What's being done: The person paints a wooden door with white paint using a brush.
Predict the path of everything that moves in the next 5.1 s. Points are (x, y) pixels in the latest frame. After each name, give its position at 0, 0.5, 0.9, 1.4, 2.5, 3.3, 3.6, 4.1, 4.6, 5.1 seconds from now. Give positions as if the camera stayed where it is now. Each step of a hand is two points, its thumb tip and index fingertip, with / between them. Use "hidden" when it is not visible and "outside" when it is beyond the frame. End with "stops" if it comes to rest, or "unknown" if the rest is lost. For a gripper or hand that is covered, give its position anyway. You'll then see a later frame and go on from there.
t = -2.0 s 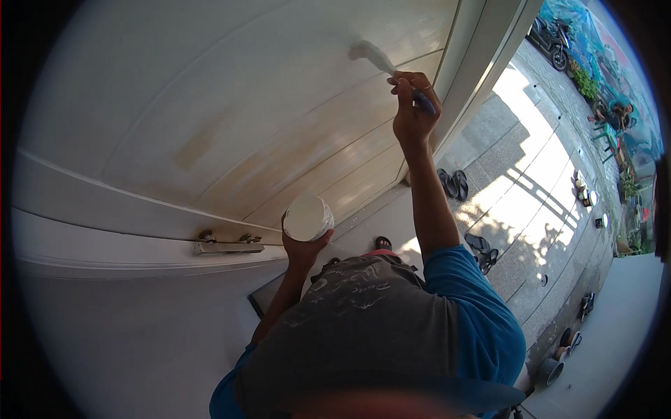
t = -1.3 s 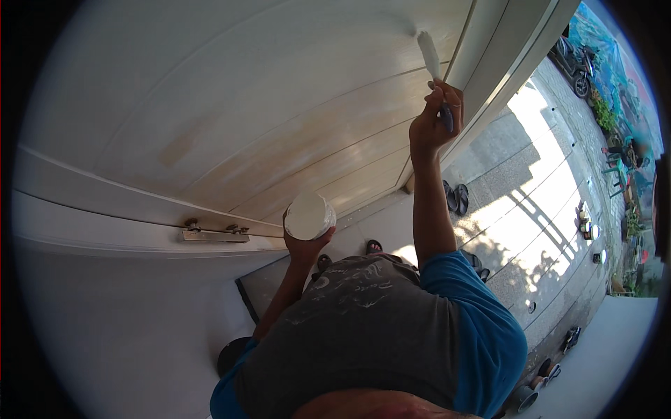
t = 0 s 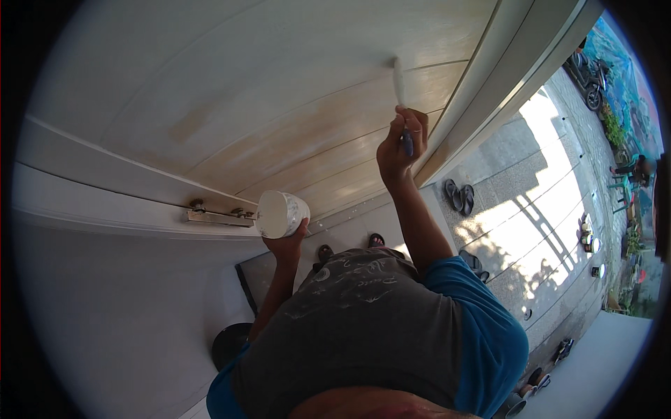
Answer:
paintbrush with blue-tipped handle: (402, 104) (430, 98) (323, 132) (324, 155) (354, 170) (292, 197) (276, 192) (268, 186) (252, 190) (255, 184)
small tub of white paint: (282, 215) (285, 211) (287, 207) (293, 209) (344, 194) (297, 204) (268, 207) (250, 208) (246, 208) (243, 206)
left hand: (306, 221)/(273, 206) (309, 218)/(277, 203) (310, 214)/(279, 199) (318, 217)/(286, 200) (365, 210)/(326, 182) (319, 216)/(284, 191) (290, 220)/(257, 195) (269, 223)/(239, 196) (265, 222)/(235, 195) (262, 221)/(235, 194)
right hand: (390, 114)/(390, 111) (412, 109)/(413, 104) (328, 143)/(327, 137) (332, 156)/(333, 152) (344, 168)/(352, 169) (286, 195)/(290, 193) (276, 180)/(278, 186) (282, 168)/(275, 174) (260, 176)/(256, 180) (267, 166)/(261, 172)

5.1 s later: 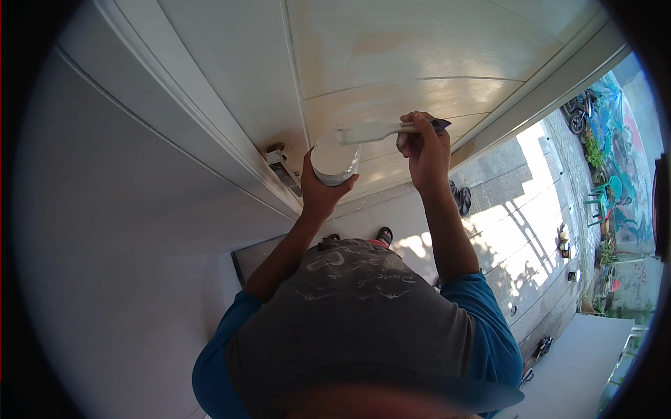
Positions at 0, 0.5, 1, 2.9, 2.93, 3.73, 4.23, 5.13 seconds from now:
paintbrush with blue-tipped handle: (394, 130) (473, 80) (438, 81) (428, 90) (407, 96) (480, 82) (436, 87) (516, 89)
small tub of white paint: (334, 160) (334, 165) (328, 179) (332, 179) (333, 179) (365, 173) (381, 170) (390, 174)
left hand: (356, 179)/(326, 146) (354, 187)/(326, 156) (347, 201)/(320, 169) (351, 201)/(325, 171) (352, 200)/(327, 171) (385, 191)/(358, 164) (402, 185)/(374, 162) (409, 190)/(385, 166)
right hand: (419, 114)/(404, 119) (479, 89)/(473, 84) (441, 88)/(440, 89) (434, 96)/(437, 97) (404, 104)/(409, 104) (481, 87)/(483, 90) (438, 99)/(444, 96) (511, 91)/(513, 92)

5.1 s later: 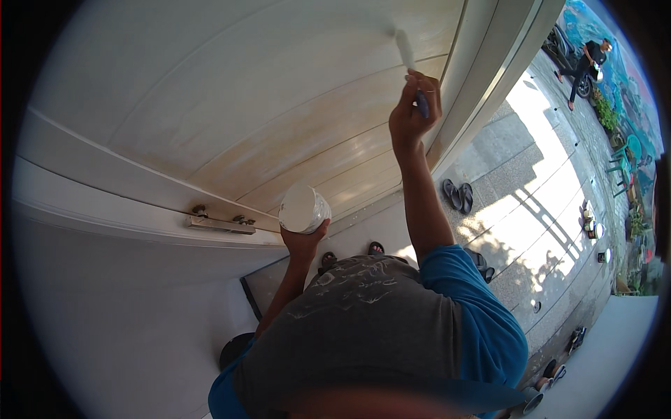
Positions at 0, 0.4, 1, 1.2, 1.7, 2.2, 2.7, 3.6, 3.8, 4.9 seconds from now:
paintbrush with blue-tipped handle: (412, 71) (385, 70) (425, 75) (351, 106) (378, 100) (400, 102) (283, 167) (283, 195) (293, 193) (327, 179)
small tub of white paint: (304, 209) (311, 210) (315, 211) (314, 214) (292, 226) (270, 225) (256, 226) (308, 208) stops
left hand: (327, 222)/(299, 203) (333, 222)/(305, 203) (338, 223)/(311, 204) (338, 225)/(305, 207) (316, 233)/(287, 220) (292, 235)/(262, 217) (276, 238)/(245, 215) (330, 217)/(290, 200) (335, 214)/(294, 199) (334, 211)/(295, 198)
right hand: (406, 78)/(407, 78) (388, 74)/(388, 74) (427, 78)/(425, 82) (347, 114)/(348, 110) (375, 104)/(374, 103) (409, 109)/(405, 103) (316, 152)/(297, 147) (280, 199)/(279, 189) (289, 195)/(289, 186) (329, 162)/(328, 161)

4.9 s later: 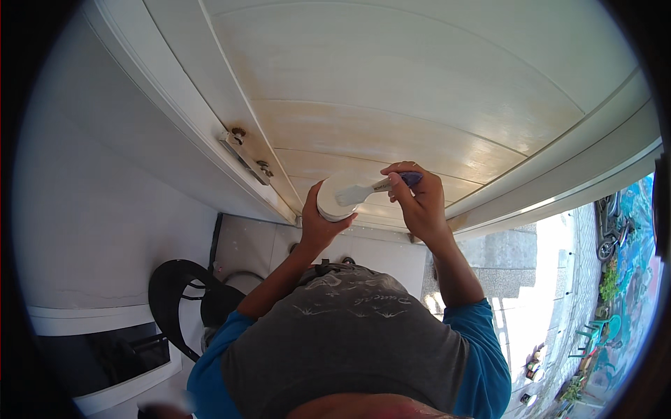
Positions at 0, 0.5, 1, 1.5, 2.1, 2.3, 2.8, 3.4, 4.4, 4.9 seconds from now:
paintbrush with blue-tipped handle: (377, 188) (416, 164) (451, 140) (490, 118) (534, 143) (417, 96) (397, 95) (269, 143) (271, 161) (310, 173)
small tub of white paint: (339, 199) (352, 181) (370, 167) (345, 167) (291, 178) (279, 175) (275, 182) (283, 185) (287, 181) (314, 186)
left hand: (355, 216)/(330, 182) (368, 206)/(343, 169) (386, 194)/(363, 157) (364, 197)/(342, 159) (303, 205)/(291, 169) (290, 202)/(281, 169) (282, 210)/(277, 172) (285, 212)/(283, 164) (289, 210)/(286, 162) (317, 214)/(310, 166)
right hand: (390, 176)/(388, 174) (450, 157)/(438, 158) (487, 147)/(470, 138) (485, 137)/(493, 129) (537, 161)/(540, 153) (428, 120)/(436, 106) (407, 117)/(411, 109) (276, 126)/(285, 128) (273, 146)/(282, 148) (318, 161)/(324, 163)

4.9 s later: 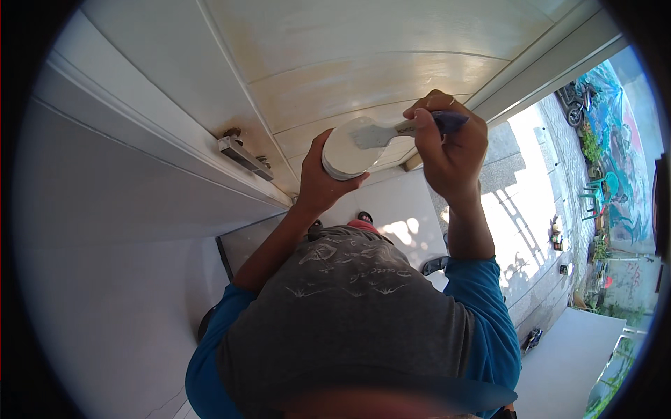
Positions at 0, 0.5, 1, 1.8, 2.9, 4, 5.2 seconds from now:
paintbrush with blue-tipped handle: (403, 129) (458, 107) (457, 89) (453, 75) (477, 47) (486, 40) (503, 33)
small tub of white paint: (351, 150) (395, 128) (406, 113) (401, 96) (321, 148) (298, 156) (300, 156)
left hand: (367, 176)/(338, 132) (412, 152)/(383, 111) (424, 131)/(395, 97) (423, 116)/(394, 87) (343, 170)/(310, 140) (320, 179)/(292, 147) (324, 179)/(295, 149)
right hand: (412, 113)/(410, 114) (464, 93)/(460, 95) (483, 74)/(471, 79) (480, 70)/(465, 72) (491, 62)/(484, 51) (501, 55)/(497, 46) (518, 45)/(512, 39)

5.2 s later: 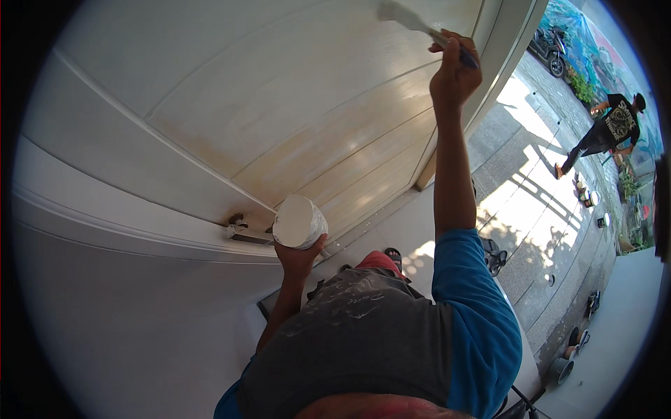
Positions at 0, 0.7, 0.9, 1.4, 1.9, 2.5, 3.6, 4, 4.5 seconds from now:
paintbrush with blue-tipped handle: (433, 35) (470, 40) (353, 80) (447, 69) (452, 55) (437, 31) (392, 30) (348, 94) (438, 61)
small tub of white paint: (300, 222) (317, 230) (323, 234) (329, 240) (332, 239) (332, 238) (337, 235) (341, 241) (337, 254)
left hand: (326, 237)/(294, 217) (345, 240)/(310, 225) (350, 241)/(316, 229) (357, 245)/(321, 235) (360, 243)/(325, 234) (359, 244)/(325, 232) (366, 242)/(329, 231) (369, 247)/(333, 237) (364, 257)/(327, 247)
right hand: (451, 39)/(444, 36) (473, 43)/(472, 39) (349, 95)/(355, 83) (452, 77)/(449, 73) (459, 62)/(457, 58) (444, 34)/(442, 32) (402, 40)/(400, 35) (354, 107)/(353, 99) (441, 68)/(439, 64)

